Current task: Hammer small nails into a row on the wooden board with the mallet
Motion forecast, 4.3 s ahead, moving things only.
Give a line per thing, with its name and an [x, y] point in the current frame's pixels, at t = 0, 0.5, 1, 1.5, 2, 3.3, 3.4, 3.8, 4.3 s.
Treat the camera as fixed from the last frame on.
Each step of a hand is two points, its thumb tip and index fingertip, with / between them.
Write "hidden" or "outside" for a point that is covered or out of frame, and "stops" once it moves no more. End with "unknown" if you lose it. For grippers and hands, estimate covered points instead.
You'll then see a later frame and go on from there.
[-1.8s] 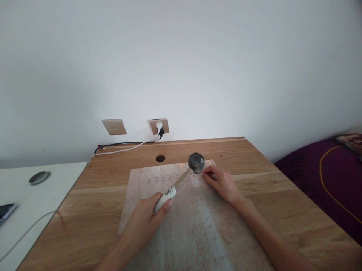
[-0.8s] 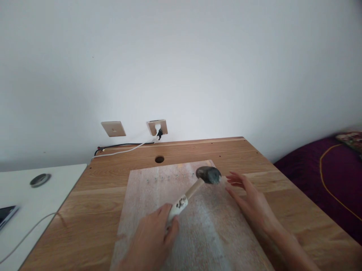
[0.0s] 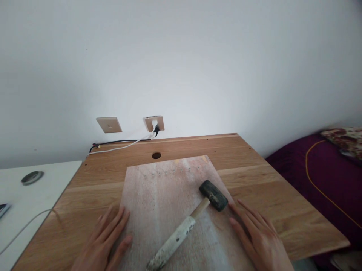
pale wooden board: [176, 209] [240, 199] [248, 197] [186, 204] [178, 207] stops
left hand: [123, 238]/[129, 212] [210, 219]/[202, 191] [222, 221]/[220, 200] [134, 240]/[143, 220] [147, 181]/[152, 173] [162, 171]/[160, 174] [163, 175]/[163, 173] [163, 171]/[159, 175] [153, 173]/[154, 178]
right hand: [233, 222]/[229, 206] [299, 215]/[285, 206] [304, 200]/[299, 197] [255, 230]/[236, 218] [203, 165]/[200, 164] [180, 168]/[179, 173] [180, 169]/[178, 175] [173, 170]/[171, 175] [171, 169]/[168, 173]

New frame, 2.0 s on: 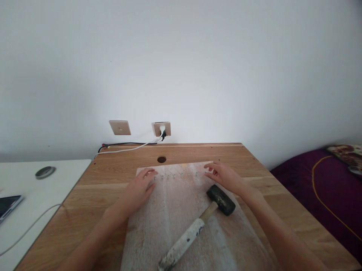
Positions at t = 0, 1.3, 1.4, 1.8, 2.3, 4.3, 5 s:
pale wooden board: [182, 213] [182, 213] [182, 213] [182, 213] [182, 213] [171, 213] [124, 209]
left hand: [152, 183]/[158, 176] [167, 175]/[166, 178] [168, 178]/[169, 177] [168, 174]/[165, 179] [159, 176]/[159, 181] [106, 237]/[107, 226] [55, 225]/[52, 222]
right hand: [208, 172]/[204, 170] [185, 173]/[183, 178] [184, 174]/[183, 180] [178, 174]/[176, 179] [176, 173]/[173, 177] [228, 218]/[225, 212] [175, 224]/[167, 212]

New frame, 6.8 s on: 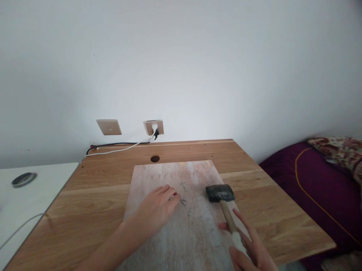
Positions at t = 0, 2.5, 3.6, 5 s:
black mallet with white handle: [232, 226] hidden [225, 194] [220, 195]
left hand: [174, 200]/[177, 204] [200, 173]/[206, 173] [197, 174]/[202, 163] [191, 173]/[197, 172]

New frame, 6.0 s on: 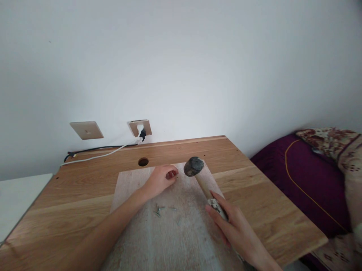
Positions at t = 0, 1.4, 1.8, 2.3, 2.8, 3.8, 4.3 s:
black mallet with white handle: [209, 196] [201, 197] [203, 196] [202, 196] [194, 197] [198, 198] [194, 198]
left hand: [173, 177]/[177, 177] [176, 212]/[180, 218] [169, 177]/[174, 178] [167, 178]/[173, 178] [167, 179]/[172, 169] [174, 203]/[176, 208] [159, 179]/[162, 180]
right hand: [207, 205]/[204, 193] [199, 206]/[197, 196] [201, 205]/[198, 195] [200, 206]/[197, 195] [191, 207]/[187, 200] [195, 208]/[192, 199] [190, 208]/[189, 201]

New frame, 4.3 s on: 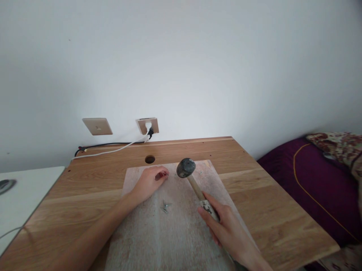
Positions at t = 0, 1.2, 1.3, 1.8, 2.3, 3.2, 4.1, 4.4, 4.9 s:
black mallet with white handle: [201, 196] [187, 198] [188, 199] [197, 199] [196, 200] [193, 199] [181, 199] [181, 199] [191, 195]
left hand: [165, 176]/[168, 178] [161, 191]/[164, 188] [165, 205]/[167, 203] [156, 191]/[160, 194] [159, 179]/[163, 180] [160, 177]/[162, 178] [158, 180]/[162, 169] [157, 180]/[162, 170] [163, 206]/[166, 209]
right hand: [198, 206]/[195, 199] [186, 209]/[182, 199] [186, 209]/[183, 200] [193, 209]/[190, 200] [193, 210]/[189, 201] [190, 210]/[187, 199] [179, 208]/[176, 199] [179, 209]/[177, 199] [187, 204]/[186, 194]

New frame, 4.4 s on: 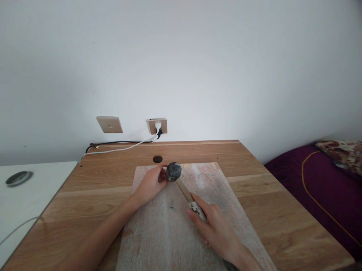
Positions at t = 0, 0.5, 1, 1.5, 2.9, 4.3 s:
black mallet with white handle: [189, 199] [200, 195] [197, 198] [194, 198] [190, 196] [207, 216]
small metal nail: hidden hidden [172, 209] [172, 209] [157, 176] [156, 179]
left hand: [165, 179]/[170, 169] [171, 205]/[174, 208] [162, 181]/[167, 181] [160, 179]/[164, 179] [154, 179]/[159, 179] [153, 179]/[155, 167]
right hand: [188, 208]/[185, 199] [196, 204]/[193, 195] [194, 207]/[191, 198] [191, 207]/[188, 197] [189, 206]/[186, 196] [206, 223]/[197, 218]

